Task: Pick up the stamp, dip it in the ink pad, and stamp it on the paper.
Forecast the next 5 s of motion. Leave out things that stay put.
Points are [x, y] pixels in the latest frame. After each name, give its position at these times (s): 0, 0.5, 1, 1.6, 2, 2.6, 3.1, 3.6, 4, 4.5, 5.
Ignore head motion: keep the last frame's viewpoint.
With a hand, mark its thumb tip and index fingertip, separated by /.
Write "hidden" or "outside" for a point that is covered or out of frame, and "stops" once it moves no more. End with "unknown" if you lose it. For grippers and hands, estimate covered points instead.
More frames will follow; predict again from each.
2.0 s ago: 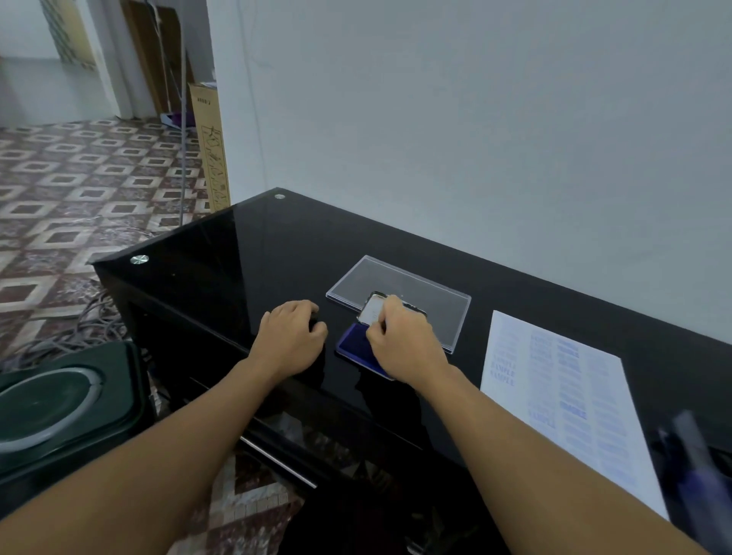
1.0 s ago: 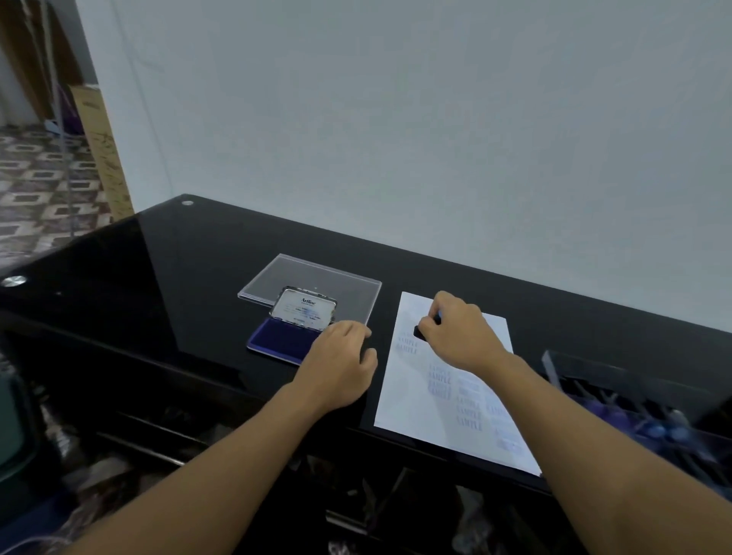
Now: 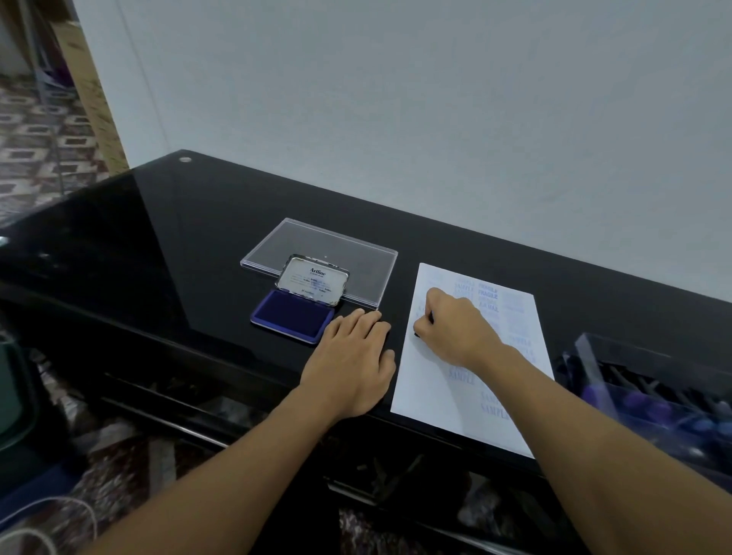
stamp with light blue handle and black base: [424, 324] [423, 323] [422, 323] [423, 323] [448, 279] [456, 274] [458, 285] [366, 287] [293, 283] [265, 302] [261, 306]
left hand: [389, 347]/[388, 319] [388, 348]/[387, 319] [393, 348]/[387, 319] [398, 347]/[388, 321] [396, 347]/[389, 322] [395, 346]/[390, 321] [389, 340]/[387, 317] [275, 288]/[279, 273] [230, 294]/[222, 273] stops
right hand: [425, 316]/[435, 321] [425, 315]/[433, 322] [424, 314]/[432, 320] [425, 314]/[434, 321] [447, 269]/[456, 276] [452, 262]/[464, 270] [455, 273]/[465, 281] [360, 286]/[372, 292] [285, 284]/[296, 288] [261, 289]/[274, 289] [260, 292]/[269, 289]

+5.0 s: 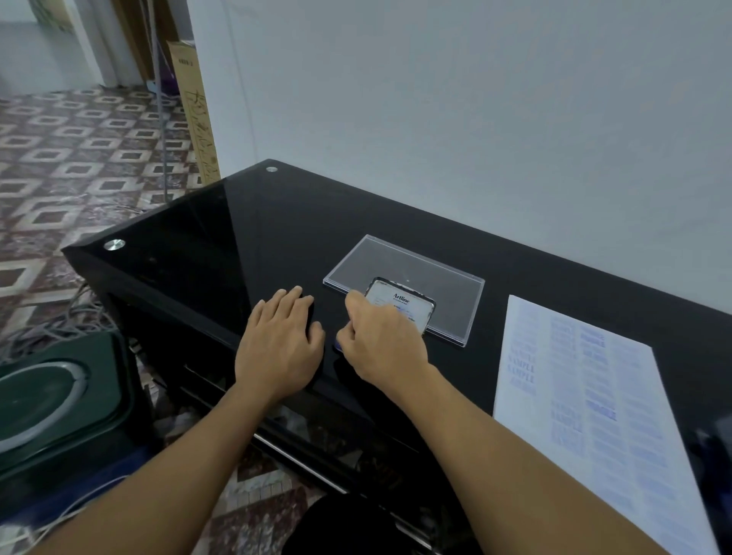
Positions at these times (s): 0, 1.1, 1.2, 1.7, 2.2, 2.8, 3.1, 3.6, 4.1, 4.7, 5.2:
stamp with light blue handle and black base: [348, 333] [349, 327] [349, 327] [410, 331] [555, 372] [553, 379] [537, 382] [524, 381] [522, 382] [523, 379] [529, 378]
left hand: [314, 320]/[307, 293] [314, 320]/[308, 293] [314, 319]/[308, 292] [324, 308]/[319, 283] [458, 334]/[455, 310] [483, 383]/[484, 353] stops
right hand: [347, 318]/[357, 316] [351, 318]/[358, 311] [352, 317]/[361, 311] [401, 321]/[411, 335] [552, 360]/[572, 375] [548, 365]/[563, 380] [532, 368]/[547, 380] [522, 372]/[536, 381] [523, 370]/[534, 382] [525, 368]/[536, 381] [532, 366]/[545, 376]

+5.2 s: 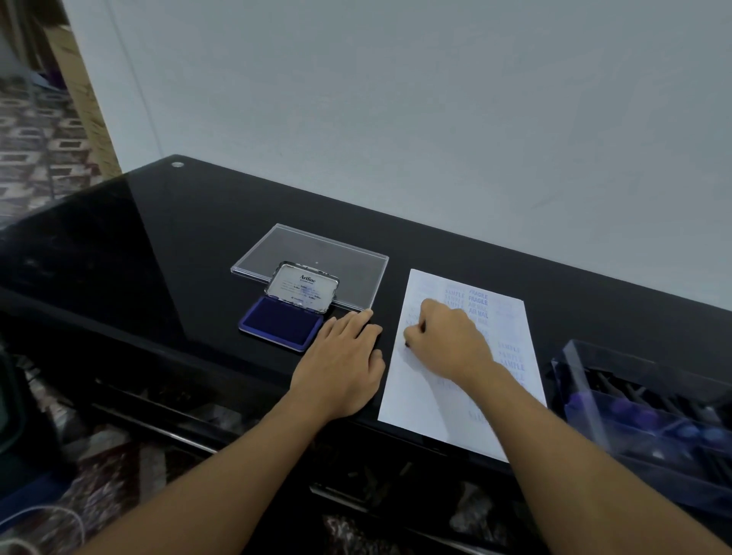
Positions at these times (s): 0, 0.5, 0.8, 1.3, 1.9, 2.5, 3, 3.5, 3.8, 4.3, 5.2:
stamp with light blue handle and black base: [416, 334] [465, 282] [463, 283] [470, 291] [396, 309] [287, 304] [273, 310] [271, 307] [271, 306] [271, 306] [341, 337]
left hand: [378, 347]/[380, 322] [378, 348]/[379, 322] [378, 347]/[379, 322] [376, 346]/[378, 322] [289, 317]/[296, 305] [223, 302]/[219, 282] [225, 303]/[219, 282] [225, 304]/[219, 284] [225, 304]/[219, 284] [224, 304]/[219, 283] [261, 309]/[265, 294]
right hand: [419, 323]/[428, 330] [464, 269]/[473, 281] [462, 271]/[472, 282] [469, 279]/[478, 288] [386, 311]/[399, 319] [282, 304]/[292, 305] [274, 301]/[281, 302] [273, 303]/[273, 301] [277, 302]/[276, 299] [275, 299]/[278, 298] [335, 327]/[345, 335]

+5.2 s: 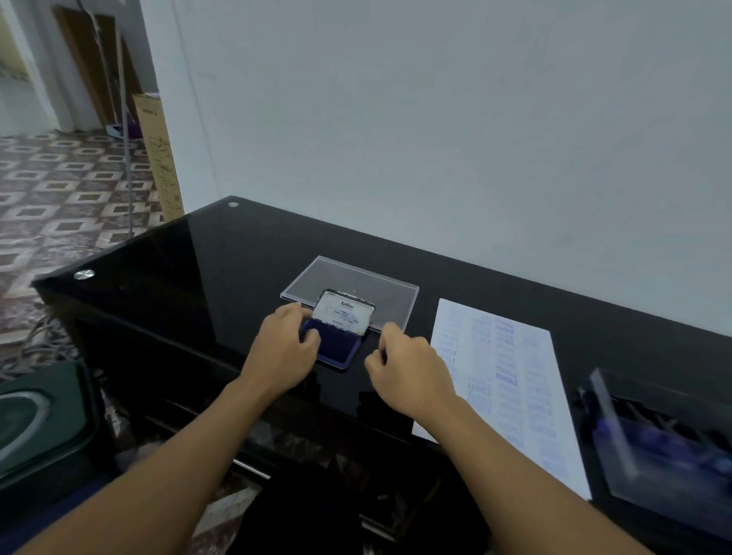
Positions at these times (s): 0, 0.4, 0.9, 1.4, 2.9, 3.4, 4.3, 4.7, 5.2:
stamp with light blue handle and black base: [382, 356] [455, 401] [460, 380] [448, 369] [444, 367] [443, 368] [444, 367] [479, 337] [482, 340]
left hand: [312, 330]/[313, 317] [409, 361]/[409, 338] [415, 376]/[418, 349] [414, 376]/[416, 350] [419, 381]/[416, 352] stops
right hand: [376, 347]/[386, 354] [451, 388]/[463, 400] [457, 371]/[468, 380] [445, 361]/[456, 367] [449, 360]/[455, 366] [447, 359]/[453, 366] [448, 360]/[454, 367] [480, 329]/[490, 338] [484, 325]/[492, 337]

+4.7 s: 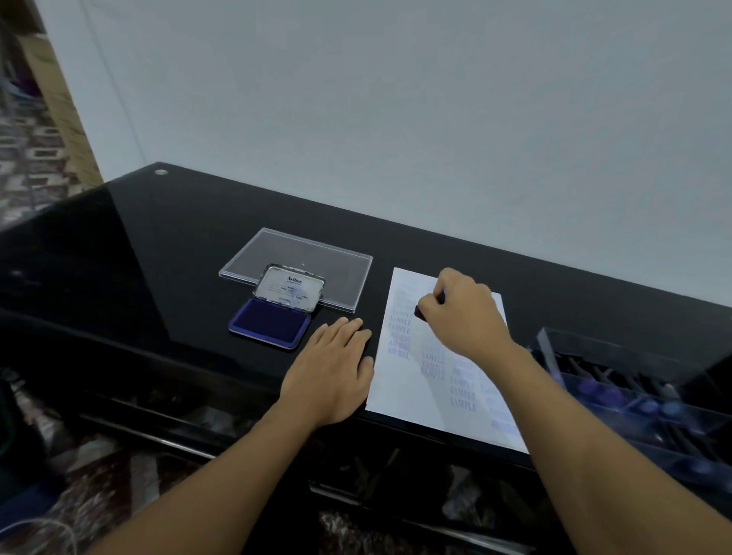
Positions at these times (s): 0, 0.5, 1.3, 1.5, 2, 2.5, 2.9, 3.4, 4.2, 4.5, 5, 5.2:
stamp with light blue handle and black base: [429, 306] [432, 308] [471, 376] [518, 387] [625, 398] [593, 400] [586, 405] [593, 410] [570, 437] stops
left hand: [369, 354]/[368, 325] [369, 355]/[368, 325] [372, 351]/[380, 348] [422, 363]/[420, 349] [523, 389]/[519, 362] [517, 412]/[509, 398] [514, 410]/[508, 396] [511, 410]/[507, 393] [516, 410]/[507, 394] [550, 383]/[544, 366] [627, 415]/[617, 393] [629, 415]/[620, 389]
right hand: [430, 296]/[440, 305] [433, 293]/[441, 305] [474, 361]/[485, 373] [521, 374]/[533, 387] [623, 390]/[625, 403] [588, 398]/[598, 395] [582, 395]/[588, 402] [580, 402]/[590, 404] [591, 403]/[585, 412] [632, 398]/[627, 407] [697, 432]/[685, 441] [688, 438]/[670, 441]

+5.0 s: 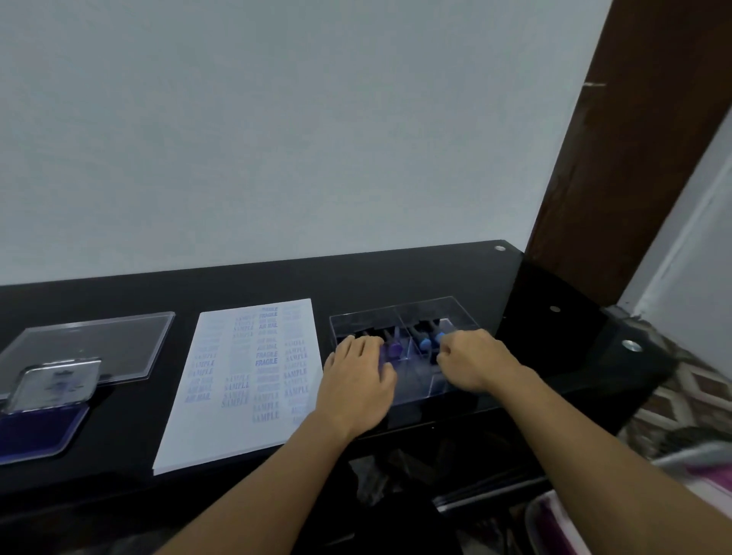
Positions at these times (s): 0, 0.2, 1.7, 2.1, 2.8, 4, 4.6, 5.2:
stamp with dark blue handle and black base: hidden hidden [182, 371] [69, 397] outside [3, 417] [5, 414] [4, 423]
left hand: [387, 361]/[384, 346] [387, 361]/[384, 342] [65, 416]/[74, 389] outside outside stops
right hand: [443, 349]/[445, 359] [442, 356]/[441, 363] [182, 377]/[183, 374] [59, 399]/[66, 402] [4, 419]/[7, 415] [4, 413]/[9, 413] [4, 411]/[6, 410] outside/[12, 409]

